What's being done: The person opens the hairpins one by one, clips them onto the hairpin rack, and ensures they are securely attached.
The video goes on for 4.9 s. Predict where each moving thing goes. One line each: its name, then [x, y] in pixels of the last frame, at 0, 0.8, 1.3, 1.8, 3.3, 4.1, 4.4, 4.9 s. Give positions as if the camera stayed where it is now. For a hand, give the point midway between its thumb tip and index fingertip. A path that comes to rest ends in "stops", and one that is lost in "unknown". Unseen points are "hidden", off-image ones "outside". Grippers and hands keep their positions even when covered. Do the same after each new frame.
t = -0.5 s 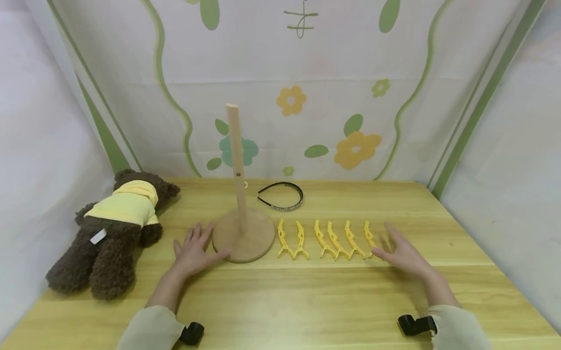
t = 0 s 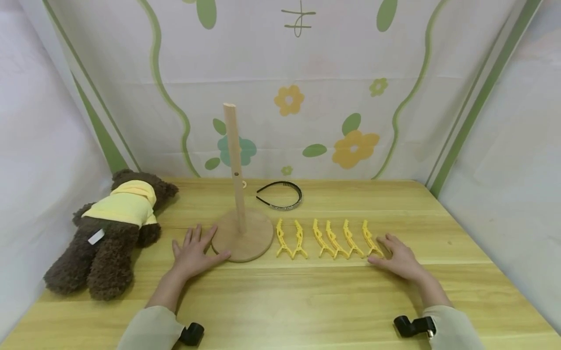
yellow hair clip: [369, 238] [369, 237] [370, 237] [373, 234] [311, 212] [250, 220] [241, 222] [244, 220]
right hand: [377, 249] [381, 248] [380, 248] [390, 245] [330, 214] [268, 218] [259, 219] [258, 221]

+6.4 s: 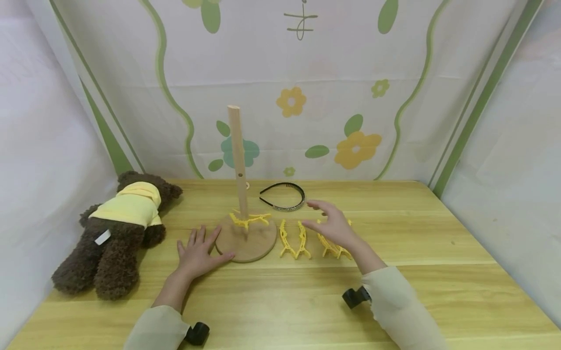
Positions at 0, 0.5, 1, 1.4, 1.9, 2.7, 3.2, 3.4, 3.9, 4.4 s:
yellow hair clip: [352, 239] [352, 239] [352, 239] [352, 239] [353, 237] [355, 236] [356, 231] [355, 221] [323, 210] [286, 210]
right hand: [304, 213] [350, 222] [366, 240] [363, 251] [368, 248] [366, 248] [372, 239] [370, 231] [341, 212] [306, 209]

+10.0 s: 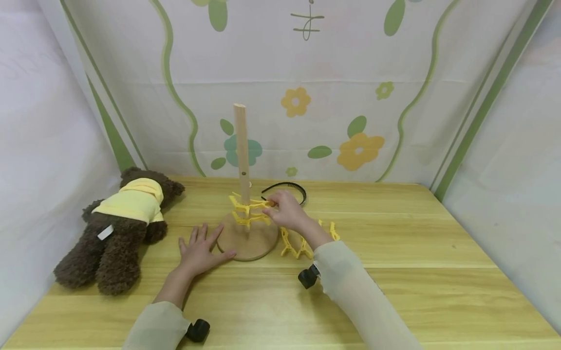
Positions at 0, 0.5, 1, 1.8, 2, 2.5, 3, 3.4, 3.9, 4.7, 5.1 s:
yellow hair clip: [335, 234] [335, 234] [335, 234] [335, 234] [335, 234] [342, 236] [345, 236] [348, 234] [345, 214] [286, 194] [256, 199]
right hand: [263, 208] [265, 204] [307, 208] [347, 241] [348, 250] [351, 250] [353, 250] [362, 245] [360, 223] [306, 196] [275, 197]

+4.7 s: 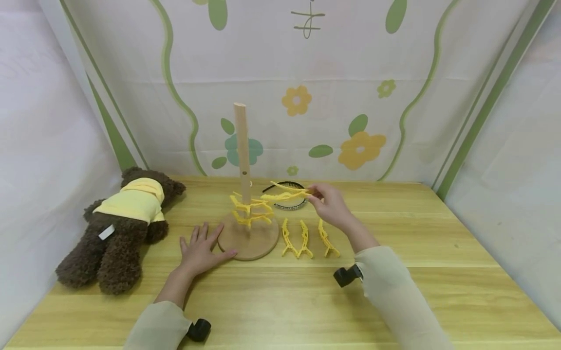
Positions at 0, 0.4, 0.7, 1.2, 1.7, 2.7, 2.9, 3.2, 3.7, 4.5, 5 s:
yellow hair clip: [286, 194] [256, 199] [249, 199] stops
yellow hair clip: [324, 236] [324, 236] [324, 236] [324, 236] [324, 236] [324, 236] [324, 236] [324, 236] [325, 237] [333, 231] [335, 215]
right hand: [306, 195] [276, 197] [268, 196] [264, 196] [264, 196] [321, 209] [329, 221] [332, 233] [327, 249] [346, 244] [352, 226]

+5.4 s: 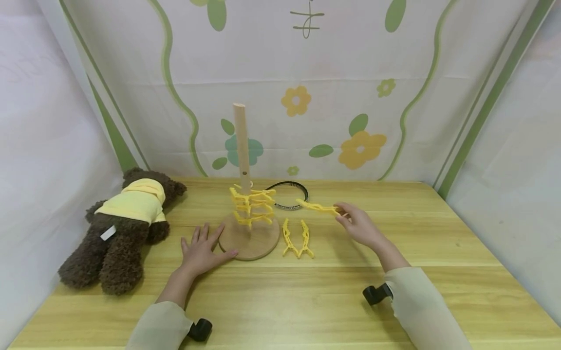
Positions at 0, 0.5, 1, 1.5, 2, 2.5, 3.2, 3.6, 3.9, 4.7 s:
yellow hair clip: [316, 207] [289, 191] [258, 185] [244, 183] [248, 181] stops
right hand: [336, 212] [311, 192] [280, 182] [265, 181] [265, 181] [265, 179] [305, 200] [309, 231] [310, 241] [318, 248]

